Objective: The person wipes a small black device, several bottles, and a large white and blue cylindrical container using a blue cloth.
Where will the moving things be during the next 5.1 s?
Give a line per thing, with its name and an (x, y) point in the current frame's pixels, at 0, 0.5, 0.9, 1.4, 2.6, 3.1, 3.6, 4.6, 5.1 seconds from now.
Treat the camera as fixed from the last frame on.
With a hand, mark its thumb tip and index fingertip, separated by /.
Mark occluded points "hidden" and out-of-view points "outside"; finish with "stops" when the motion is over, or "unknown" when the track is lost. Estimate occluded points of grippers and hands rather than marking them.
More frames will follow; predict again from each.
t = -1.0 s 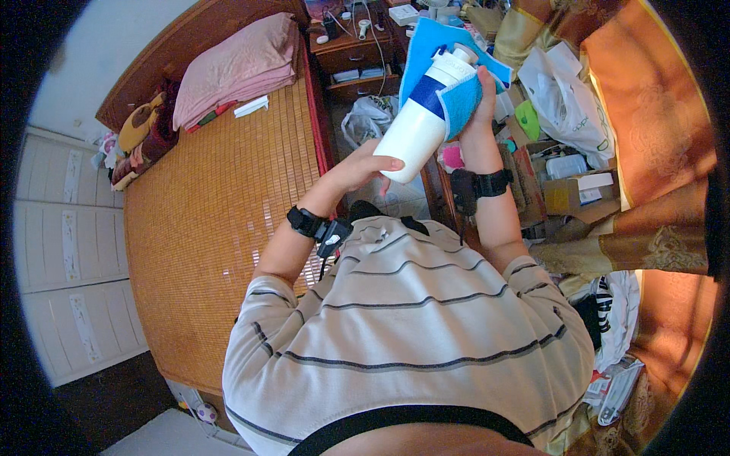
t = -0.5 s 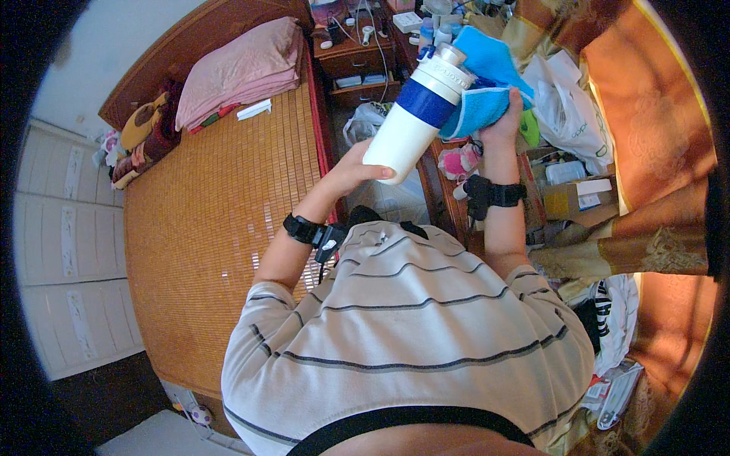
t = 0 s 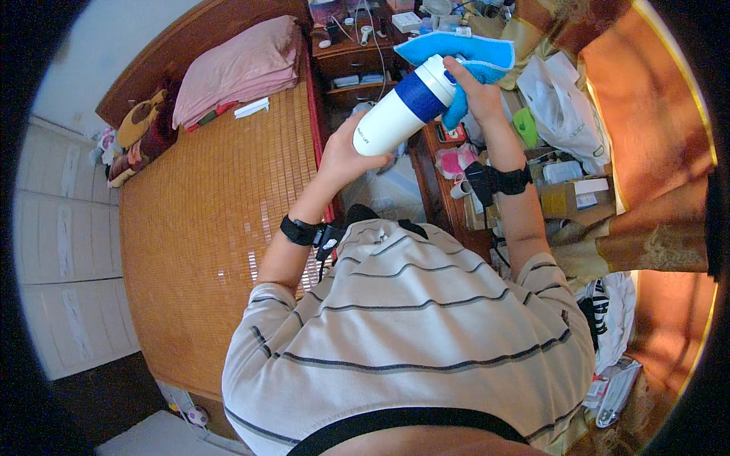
white and blue flip-top bottle: (405, 108) (396, 115) (403, 114) (394, 92) (298, 95) (283, 89) (283, 65) (304, 77) (306, 81)
blue cloth: (468, 59) (443, 67) (452, 51) (451, 47) (323, 77) (303, 74) (308, 53) (317, 27) (318, 26)
left hand: (388, 157)/(375, 115) (375, 154)/(362, 116) (376, 154)/(373, 129) (386, 143)/(367, 107) (305, 134)/(289, 116) (287, 128)/(260, 109) (282, 108)/(256, 84) (306, 86)/(314, 69) (310, 91)/(308, 70)
right hand: (445, 62)/(447, 52) (428, 77)/(439, 58) (443, 57)/(443, 51) (456, 44)/(441, 41) (316, 43)/(307, 56) (296, 49)/(289, 51) (303, 42)/(293, 31) (302, 52)/(304, 34) (312, 38)/(311, 34)

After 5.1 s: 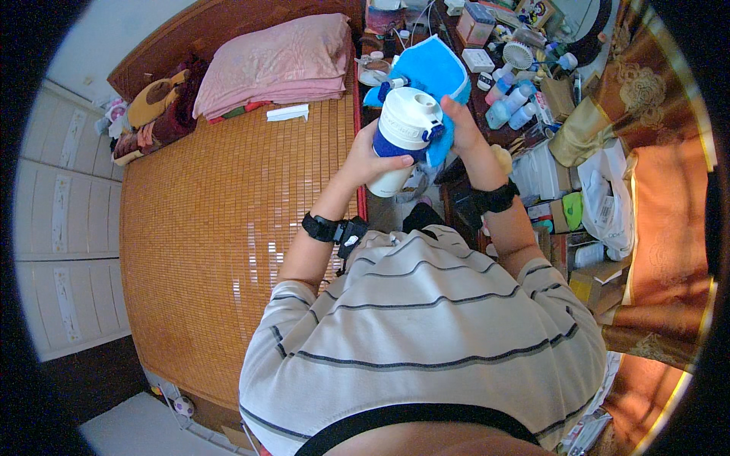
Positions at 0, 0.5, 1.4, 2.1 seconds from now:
white and blue flip-top bottle: (400, 141) (402, 148) (374, 129) (369, 128)
blue cloth: (435, 80) (421, 80) (432, 107) (416, 143)
left hand: (408, 161)/(400, 124) (403, 171)/(404, 124) (391, 150)/(358, 115) (380, 148)/(358, 113)
right hand: (432, 102)/(417, 81) (424, 78)/(400, 88) (432, 106)/(424, 93) (442, 106)/(421, 103)

